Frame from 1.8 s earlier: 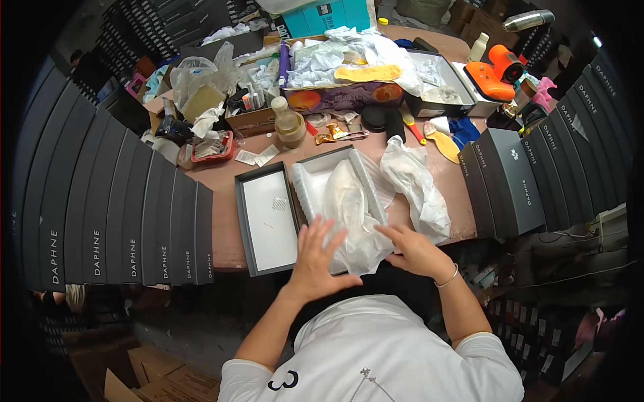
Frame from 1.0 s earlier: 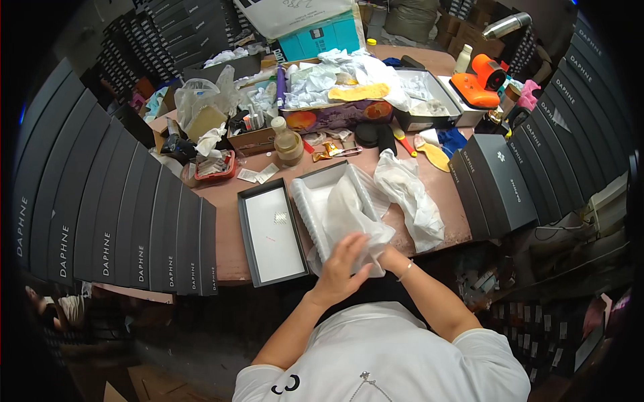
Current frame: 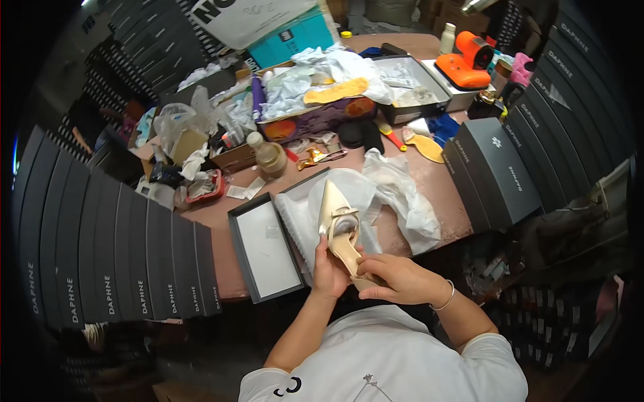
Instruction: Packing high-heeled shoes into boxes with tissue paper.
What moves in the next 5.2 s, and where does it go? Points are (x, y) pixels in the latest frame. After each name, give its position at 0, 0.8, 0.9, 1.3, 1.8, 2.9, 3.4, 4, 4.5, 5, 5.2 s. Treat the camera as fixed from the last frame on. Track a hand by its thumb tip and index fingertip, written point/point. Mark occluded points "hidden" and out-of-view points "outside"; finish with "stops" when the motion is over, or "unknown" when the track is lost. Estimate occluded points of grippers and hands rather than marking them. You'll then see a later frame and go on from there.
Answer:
cream high-heeled shoe: (342, 233) (315, 276) (313, 279) (319, 280) (296, 265) (287, 266) (299, 291) (286, 298) (299, 298) (292, 304) (303, 314)
bluish-white paper wad: (345, 225) hidden hidden hidden hidden (318, 233) stops
white toe-shaper insert: hidden hidden hidden hidden (288, 238) (307, 225) (307, 225) (307, 225) (307, 225) (307, 225) (312, 222)
left hand: (318, 239)/(340, 226) (289, 272)/(312, 256) (288, 273)/(310, 257) (288, 268)/(306, 256) (266, 260)/(293, 245) (269, 283)/(288, 261) (249, 253)/(265, 247) (248, 266)/(264, 258) (260, 265)/(266, 254) (255, 270)/(274, 261) (265, 283)/(290, 271)
right hand: (367, 287)/(368, 268) (314, 276)/(302, 245) (311, 279)/(300, 242) (309, 277)/(296, 237) (310, 248)/(305, 239) (277, 283)/(281, 265) (264, 304)/(267, 277) (282, 319)/(276, 305) (273, 278)/(274, 259) (294, 301)/(285, 294) (317, 236)/(314, 227)

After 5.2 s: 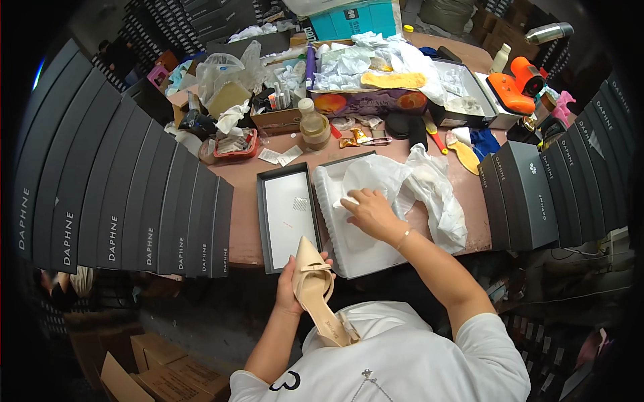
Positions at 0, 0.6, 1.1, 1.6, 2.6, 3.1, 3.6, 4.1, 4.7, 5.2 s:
cream high-heeled shoe: (318, 294) (322, 272) (331, 269) (317, 256) (295, 229) (355, 223) (351, 206) stops
cream high-heeled shoe: hidden hidden hidden hidden hidden hidden (428, 187) (360, 194) (377, 261) (340, 229)
white tissue shoe bag: (437, 196) (437, 196) (437, 196) (437, 196) (437, 196) (437, 196) (437, 196) (357, 200) (331, 290) (285, 232)
bluish-white paper wad: (351, 215) (351, 215) (351, 215) (342, 210) (286, 209) (318, 205) (348, 201) stops
white toe-shaper insert: (347, 202) (334, 238) (321, 240) (309, 243) hidden hidden hidden hidden hidden hidden
left hand: (286, 256)/(313, 248) (311, 268)/(325, 263) (313, 259)/(326, 253) (299, 250)/(321, 246) (287, 227)/(308, 226) (310, 217)/(305, 203) (300, 225)/(298, 214) (357, 246)/(357, 225) (315, 303)/(319, 282) (301, 220)/(326, 208)
right hand: (348, 218)/(346, 208) (340, 241)/(332, 228) (323, 247)/(311, 234) (343, 225)/(341, 209) (337, 296)/(332, 228) (410, 226)/(383, 224) (424, 216)/(436, 183) (374, 251)/(371, 236) (387, 282)/(372, 258) (372, 276)/(374, 246)

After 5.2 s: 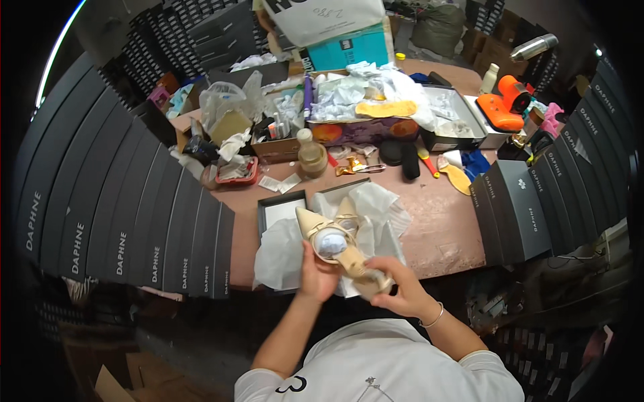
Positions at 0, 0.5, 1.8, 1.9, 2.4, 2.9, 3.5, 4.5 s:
cream high-heeled shoe: (340, 251) (339, 275) (319, 260) (315, 256) (322, 277) (316, 290) (326, 299) (316, 279)
bluish-white paper wad: (331, 243) (330, 264) (373, 264) stops
white toe-shaper insert: hidden hidden (337, 253) (360, 223) (350, 241) (350, 241) (350, 241) (331, 271)
left hand: (303, 243)/(326, 232) (310, 271)/(334, 257) (289, 243)/(318, 237) (282, 242)/(313, 239) (281, 242)/(300, 235) (284, 242)/(291, 235) (293, 248)/(293, 234) (290, 274)/(317, 262)
right hand: (371, 294)/(373, 266) (333, 276)/(328, 254) (358, 257)/(361, 251) (365, 247)/(367, 234) (291, 275)/(299, 259) (318, 282)/(312, 282) (304, 272)/(303, 255) (340, 270)/(344, 266)

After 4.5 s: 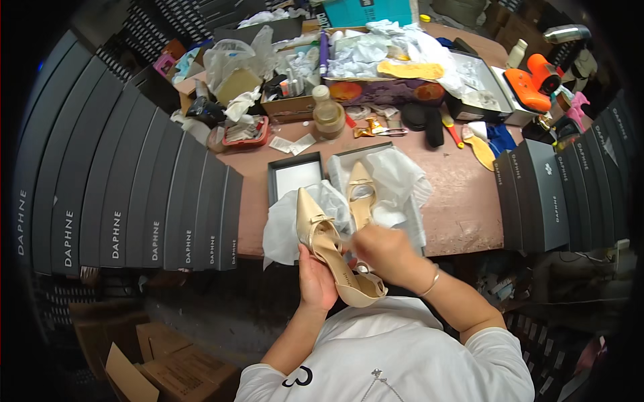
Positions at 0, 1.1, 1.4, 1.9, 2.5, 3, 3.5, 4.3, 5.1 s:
cream high-heeled shoe: (360, 194) (360, 194) (360, 194) (360, 194) (360, 194) (360, 194) (360, 194) (366, 203) (388, 201)
cream high-heeled shoe: (330, 251) (341, 256) (339, 266) (326, 263) (346, 272) (335, 245) (356, 259) (444, 213) (469, 190)
bluish-white paper wad: (394, 237) (394, 237) (394, 237) (394, 237) (394, 237) (372, 236) (348, 233) (451, 199) hidden
white toe-shaper insert: (347, 244) (332, 244) (333, 260) (316, 245) (322, 236) (329, 228) hidden hidden hidden
left hand: (301, 247)/(331, 233) (309, 247)/(341, 237) (310, 253)/(342, 244) (323, 253)/(343, 251) (324, 253)/(350, 249) (308, 236)/(345, 230) (331, 248)/(376, 249) (354, 226)/(368, 218) (374, 215)/(385, 205)
right hand: (357, 243)/(361, 239) (338, 270)/(340, 261) (345, 282)/(345, 277) (382, 227)/(380, 222) (342, 237)/(332, 215) (376, 248)/(375, 230) (345, 246)/(349, 198) (456, 228)/(450, 208) (460, 219)/(461, 206)

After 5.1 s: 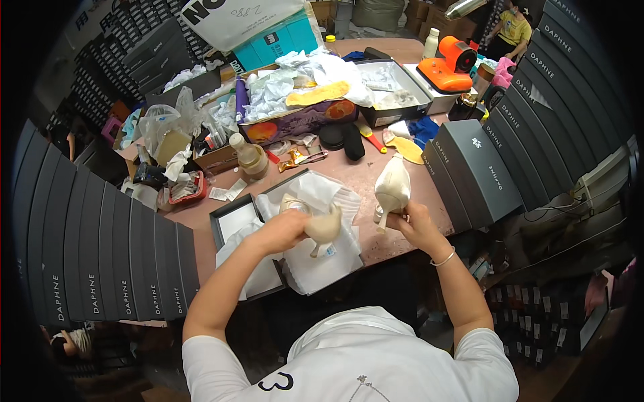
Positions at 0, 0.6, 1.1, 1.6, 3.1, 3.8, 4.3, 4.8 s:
cream high-heeled shoe: (314, 223) (269, 259) (275, 268) (290, 282) (358, 206) (361, 221) (346, 242) (302, 226)
cream high-heeled shoe: (392, 191) (315, 244) (324, 256) (332, 268) (404, 200) stops
white tissue shoe bag: (317, 197) (317, 197) (317, 197) (317, 197) (310, 212) (287, 189) (274, 206) (278, 233)
left hand: (306, 239)/(314, 227) (279, 279)/(289, 267) (281, 295)/(281, 285) (275, 263)/(298, 257) (318, 178)/(308, 189) (293, 235)/(294, 230) (270, 238)/(267, 225) (299, 296)/(310, 269)
right hand: (387, 220)/(385, 208) (321, 269)/(315, 258) (333, 287)/(331, 272) (327, 240)/(311, 253) (380, 262)/(376, 231) (384, 275)/(382, 258) (380, 287)/(375, 272) (326, 247)/(312, 238)

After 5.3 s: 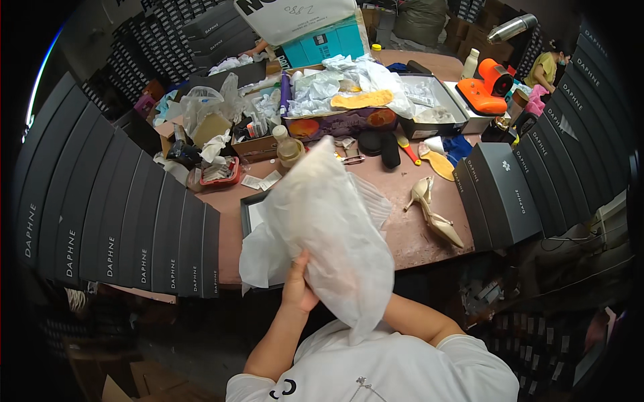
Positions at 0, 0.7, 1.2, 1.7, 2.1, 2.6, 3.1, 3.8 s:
cream high-heeled shoe: (327, 226) (329, 243) (337, 249) (337, 249) hidden hidden hidden hidden
cream high-heeled shoe: (432, 212) (432, 212) (432, 212) (426, 201) (341, 239) (336, 252) (338, 251) (342, 250)
white tissue shoe bag: (330, 236) (331, 249) (366, 252) stops
white tissue shoe bag: (264, 251) (264, 251) (265, 255) (306, 192) stops
left hand: (299, 251)/(300, 238) (317, 292)/(326, 294) (272, 271)/(266, 258) (314, 233)/(302, 207) (359, 256)/(314, 216) (330, 236)/(316, 217) (328, 252)/(310, 220) (340, 294)/(338, 284)
right hand: (333, 249)/(327, 228) (335, 264)/(337, 248) (284, 285)/(277, 275) (426, 230)/(432, 214) (358, 291)/(364, 277) (348, 300)/(356, 289) (352, 297)/(355, 285) (383, 222)/(365, 212)

